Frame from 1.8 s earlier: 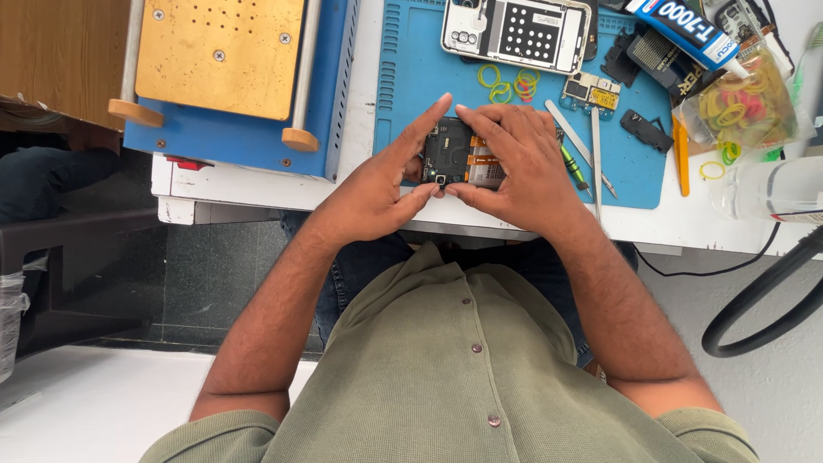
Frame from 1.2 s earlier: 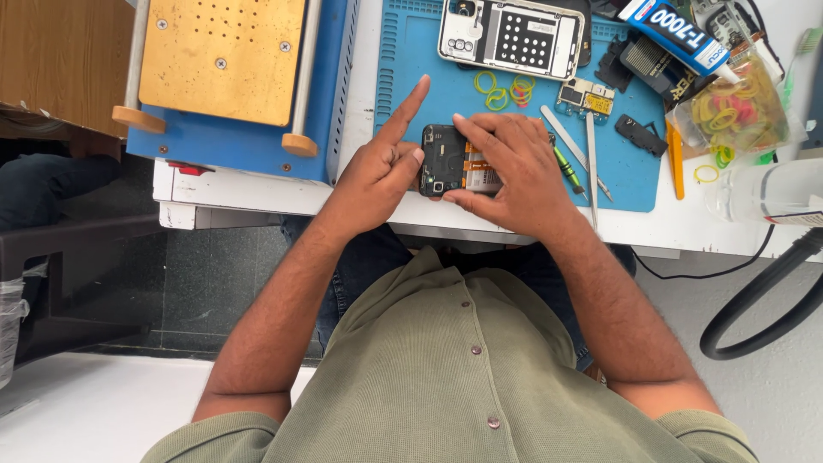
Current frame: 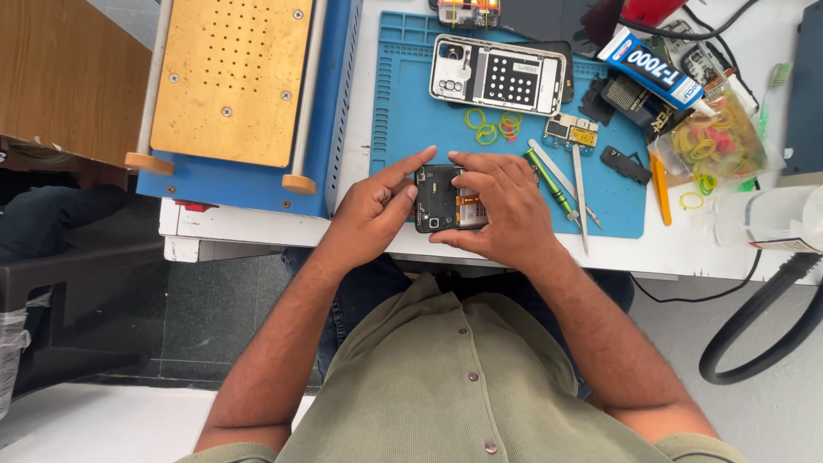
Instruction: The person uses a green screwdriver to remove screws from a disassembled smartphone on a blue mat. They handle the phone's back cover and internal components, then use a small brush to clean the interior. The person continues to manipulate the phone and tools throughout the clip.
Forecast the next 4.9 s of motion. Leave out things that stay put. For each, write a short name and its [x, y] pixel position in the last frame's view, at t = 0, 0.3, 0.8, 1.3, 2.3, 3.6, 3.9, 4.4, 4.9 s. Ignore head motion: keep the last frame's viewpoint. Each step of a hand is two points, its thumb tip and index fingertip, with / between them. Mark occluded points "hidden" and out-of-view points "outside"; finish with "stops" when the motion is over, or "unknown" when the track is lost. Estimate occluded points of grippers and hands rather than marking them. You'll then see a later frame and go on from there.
black disassembled smartphone with exposed battery: [476, 198] [473, 199] [473, 197] [454, 209] [452, 197] [493, 187] stops
green screwdriver: [553, 186] [553, 186] [553, 186] [562, 188] [692, 180] [682, 201] [679, 201] stops
left hand: [413, 191]/[430, 149] [419, 203]/[425, 149] [425, 207]/[427, 145] [409, 225]/[398, 168] [406, 200]/[395, 149] [448, 194]/[463, 148] [455, 225]/[460, 156] [456, 232]/[462, 156] [450, 222]/[454, 146]
right hand: [431, 244]/[458, 180] [431, 242]/[453, 180] [434, 238]/[453, 182] [547, 199]/[544, 177] [666, 191]/[673, 183] [648, 205]/[663, 201] [646, 206]/[659, 202] stops

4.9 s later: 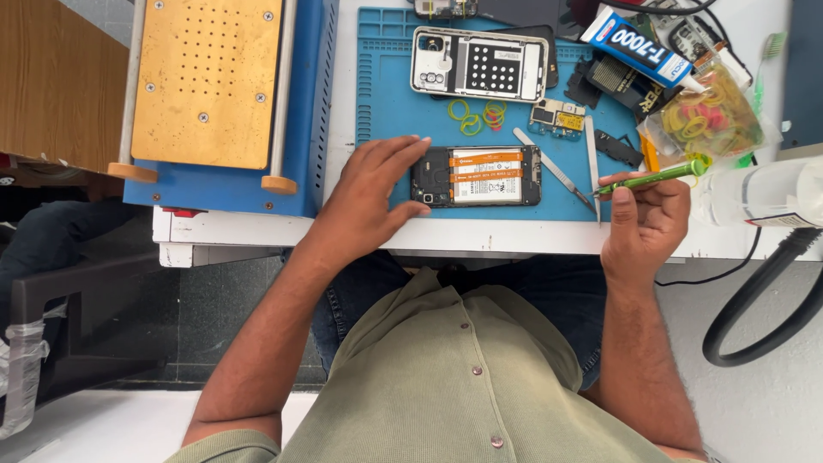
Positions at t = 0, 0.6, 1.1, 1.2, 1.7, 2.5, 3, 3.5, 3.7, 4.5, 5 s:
green screwdriver: [647, 180] [643, 172] [644, 170] [644, 171] [649, 175] [651, 178] [605, 198] [481, 195] [473, 194] [507, 157] [486, 131]
left hand: [430, 215]/[427, 139] [420, 204]/[427, 121] [424, 201]/[435, 123] [440, 185]/[443, 121] [488, 85]/[490, 86] [470, 131]/[471, 141] [422, 197]/[422, 197] [410, 186]/[418, 201] [409, 185]/[418, 199] [421, 196]/[420, 162] [465, 231]/[435, 153]
right hand: [621, 187]/[638, 184] [618, 182]/[634, 179] [617, 181]/[632, 180] [616, 182]/[632, 181] [619, 187]/[637, 181] [624, 191]/[640, 183] [572, 211]/[685, 181] [456, 204]/[523, 161] [450, 204]/[511, 164] [480, 168]/[549, 119] [470, 143]/[511, 89]

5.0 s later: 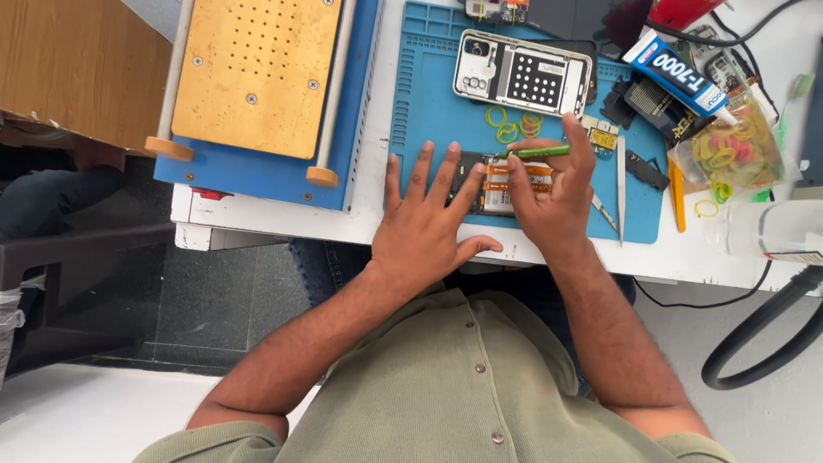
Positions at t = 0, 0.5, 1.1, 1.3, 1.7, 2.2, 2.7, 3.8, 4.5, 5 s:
green screwdriver: [534, 153] [507, 139] [505, 137] [510, 139] [511, 135] [509, 140] [534, 143] [579, 254] [611, 227] [615, 231]
left hand: [498, 248]/[477, 168] [484, 223]/[477, 168] [482, 221]/[477, 169] [481, 219]/[477, 169] [479, 219]/[476, 170] [479, 221]/[475, 171] [481, 230]/[474, 168] [456, 226]/[464, 142] [524, 92]/[533, 92] [543, 84]/[548, 75]
right hand: [513, 162]/[569, 117] [496, 145]/[510, 98] [495, 136]/[517, 91] [491, 136]/[511, 87] [499, 134]/[520, 82] [496, 135]/[524, 75] [511, 147]/[564, 93] [577, 250]/[616, 199] [603, 226]/[663, 196] [605, 231]/[668, 199]

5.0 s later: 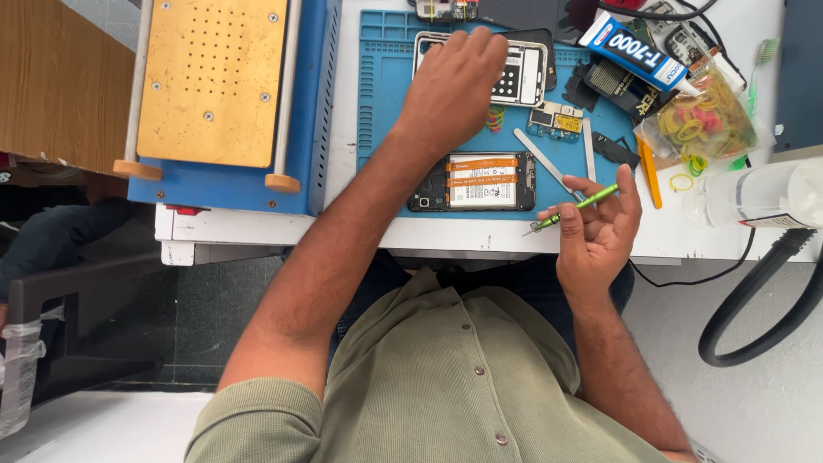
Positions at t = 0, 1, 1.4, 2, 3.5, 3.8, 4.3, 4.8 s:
green screwdriver: [576, 206] [504, 220] [487, 223] [469, 226] [402, 167] stops
left hand: [490, 70]/[493, 62] [423, 205]/[432, 221] [421, 206]/[430, 222] [418, 205]/[428, 220] [401, 208]/[390, 195] stops
right hand: [567, 207]/[622, 169] [494, 223]/[552, 202] [478, 229]/[527, 209] [466, 227]/[507, 198] [399, 174]/[395, 129] [399, 170]/[395, 131] [394, 170]/[394, 124] [399, 172]/[397, 124]

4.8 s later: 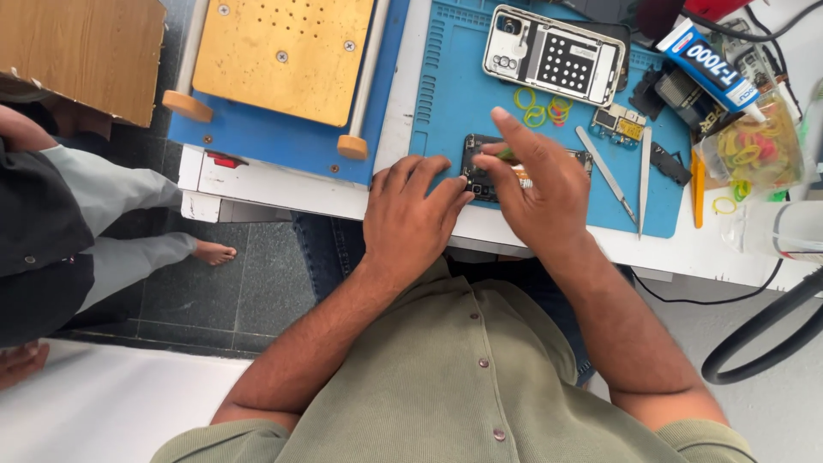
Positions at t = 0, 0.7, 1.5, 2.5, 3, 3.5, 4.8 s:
green screwdriver: [499, 156] [496, 158] [624, 180] [621, 196] [623, 198] [593, 210] [564, 187]
left hand: [467, 199]/[458, 183] [471, 201]/[460, 183] [475, 192]/[467, 178] [568, 75]/[571, 62] [507, 160]/[507, 174] [485, 187]/[490, 193] [485, 180]/[494, 180]
right hand: [485, 161]/[505, 108] [483, 162]/[496, 112] [595, 175]/[694, 151] [603, 192]/[694, 177] [602, 196]/[694, 181] [570, 211]/[690, 189] [532, 192]/[637, 156]

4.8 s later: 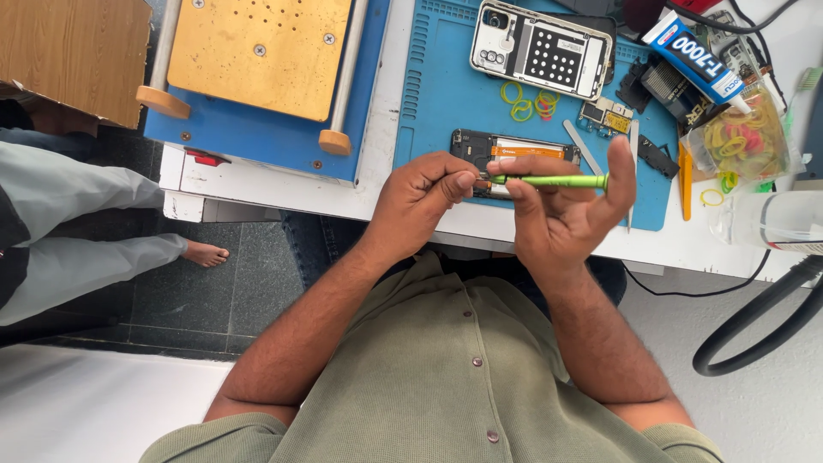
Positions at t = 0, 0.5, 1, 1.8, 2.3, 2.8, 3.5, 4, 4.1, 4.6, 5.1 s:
green screwdriver: [548, 180] [520, 116] [488, 122] [492, 108] [488, 109] [490, 112] [484, 114] [620, 180] [621, 192] stops
left hand: [470, 174]/[480, 174] [473, 202]/[456, 167] [465, 196]/[454, 170] [460, 198]/[454, 165] [461, 197]/[456, 165] [464, 197]/[458, 164] [464, 201]/[458, 167] [474, 195]/[464, 158] [483, 178]/[481, 160] [556, 80]/[563, 78] [546, 100]/[552, 78]
right hand: [517, 186]/[620, 147] [493, 123]/[561, 73] [473, 127]/[502, 80] [471, 107]/[491, 51] [476, 109]/[498, 52] [477, 119]/[501, 61] [475, 122]/[489, 77] [599, 180]/[695, 159] [599, 190]/[693, 172] [598, 195]/[686, 170] [600, 193]/[685, 169]

